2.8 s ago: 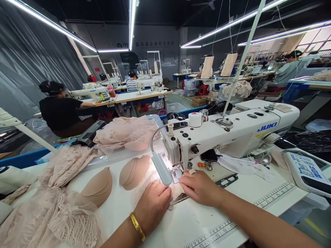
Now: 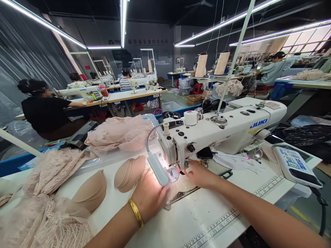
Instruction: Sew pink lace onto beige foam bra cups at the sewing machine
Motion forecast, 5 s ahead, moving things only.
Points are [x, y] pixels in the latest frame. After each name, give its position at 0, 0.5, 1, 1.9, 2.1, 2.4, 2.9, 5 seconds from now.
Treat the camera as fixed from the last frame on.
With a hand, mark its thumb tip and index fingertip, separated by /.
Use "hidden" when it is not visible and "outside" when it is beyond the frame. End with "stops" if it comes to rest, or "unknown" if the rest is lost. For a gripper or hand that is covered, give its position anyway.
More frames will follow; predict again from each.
lace-covered foam bra cup: [164, 183] [158, 182] [156, 184] [155, 186] [155, 187] [156, 183] [164, 185] [170, 222]
left hand: [164, 183]/[169, 184] [164, 192]/[163, 202] [164, 194]/[167, 198] [165, 192]/[168, 196] [166, 193]/[167, 198] [168, 189]/[168, 193] [167, 183]/[169, 179] [145, 211]/[165, 208]
right hand: [186, 171]/[179, 174] [174, 173]/[176, 175] [180, 170]/[182, 173] [183, 188]/[174, 191] [182, 188]/[174, 191] [183, 186]/[175, 188] [184, 184]/[177, 185] [182, 235]/[179, 193]

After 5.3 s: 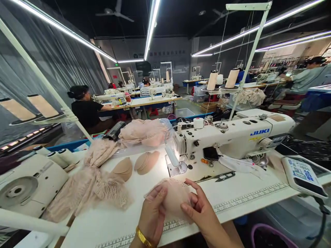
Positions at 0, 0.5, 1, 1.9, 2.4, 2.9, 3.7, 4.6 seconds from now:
lace-covered foam bra cup: [172, 198] [174, 196] [174, 191] [193, 191] [193, 191] [187, 186] [183, 179] [178, 175]
left hand: [167, 187]/[168, 184] [168, 185]/[170, 183] [179, 202]/[181, 202] [182, 192]/[189, 195] [182, 192]/[188, 195] [174, 181]/[182, 184] [171, 177]/[178, 177] [173, 177]/[179, 174]
right hand: [184, 202]/[186, 181] [186, 198]/[187, 179] [188, 203]/[182, 184] [191, 171]/[187, 175] [192, 171]/[187, 173] [192, 171]/[187, 172] [193, 170]/[190, 174] [187, 180]/[184, 174]

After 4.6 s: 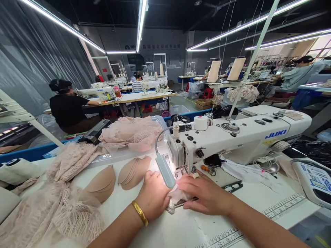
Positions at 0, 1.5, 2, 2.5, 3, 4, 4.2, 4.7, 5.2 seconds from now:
lace-covered foam bra cup: [173, 191] [174, 188] [170, 186] [170, 187] [174, 187] [158, 173] [154, 167] stops
black thread snips: [233, 187] [233, 187] [233, 187] [233, 187] [233, 187] [233, 187] [233, 187] [229, 189] [204, 186]
right hand: [185, 198]/[181, 189] [188, 180]/[186, 186] [191, 174]/[195, 183] [191, 176]/[188, 178] [191, 180]/[187, 184] [192, 185]/[183, 186] [192, 183]/[189, 188] [234, 183]/[230, 187] [202, 187]/[201, 186]

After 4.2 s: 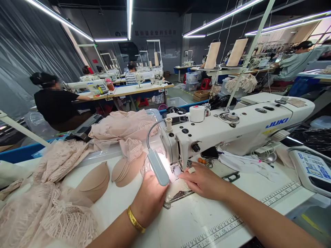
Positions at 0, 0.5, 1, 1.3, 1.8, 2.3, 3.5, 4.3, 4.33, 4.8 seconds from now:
lace-covered foam bra cup: [147, 164] [144, 164] [145, 162] [146, 163] [146, 163] [146, 165] [146, 163] [144, 160] [144, 160] [131, 163]
black thread snips: [231, 178] [226, 182] [200, 182] hidden hidden hidden hidden hidden hidden hidden
left hand: [165, 183]/[168, 190] [164, 184]/[168, 190] [165, 180]/[169, 183] [167, 185]/[166, 195] [166, 188]/[167, 198] [166, 189]/[167, 199] [163, 184]/[170, 186] [167, 181]/[174, 182] [167, 181]/[174, 181] [166, 211]/[166, 204]
right hand: [188, 178]/[185, 183] [230, 176]/[226, 180] [198, 182]/[197, 181] [181, 181]/[184, 179] [180, 186]/[188, 182] [180, 184]/[177, 190] [185, 180]/[179, 183] [186, 181]/[178, 182] [186, 181]/[178, 182] [196, 186]/[185, 184]

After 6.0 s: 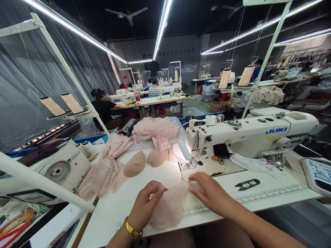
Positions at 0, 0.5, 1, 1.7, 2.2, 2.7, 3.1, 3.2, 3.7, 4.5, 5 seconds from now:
pink lace piece: [171, 205] [179, 205] [173, 206] [175, 208] [180, 189] [174, 163] [176, 168] [176, 168] [177, 167] [178, 164] [179, 164]
beige foam bra cup: [136, 164] [136, 164] [146, 172] [163, 186] [173, 184] [180, 174] [183, 178] stops
right hand: [188, 192]/[186, 185] [182, 183]/[186, 185] [176, 177]/[181, 178] [182, 169]/[180, 175] [188, 171]/[183, 175] [190, 172]/[191, 177] [199, 171]/[195, 174] [199, 170]/[195, 174] [201, 169]/[194, 171] [200, 168]/[193, 168] [201, 166]/[196, 168]

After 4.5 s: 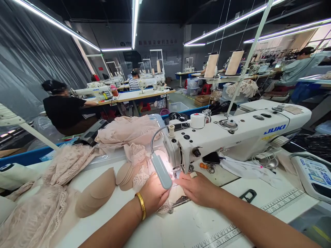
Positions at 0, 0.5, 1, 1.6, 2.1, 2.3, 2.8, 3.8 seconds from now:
pink lace piece: [158, 186] [159, 187] [151, 183] [137, 247] [157, 242] [159, 240] outside [160, 239]
beige foam bra cup: [172, 192] [171, 192] [164, 194] outside outside outside outside outside
left hand: [168, 187]/[175, 185] [169, 184]/[175, 182] [161, 181]/[166, 184] [138, 235]/[145, 221] [152, 220]/[156, 213] [147, 214]/[161, 208] [158, 233]/[165, 216] [159, 219]/[167, 211]
right hand: [187, 185]/[178, 187] [188, 183]/[182, 187] [182, 187]/[183, 194] outside/[163, 223] outside outside/[199, 235] [223, 221]/[213, 197] [184, 232]/[181, 195]

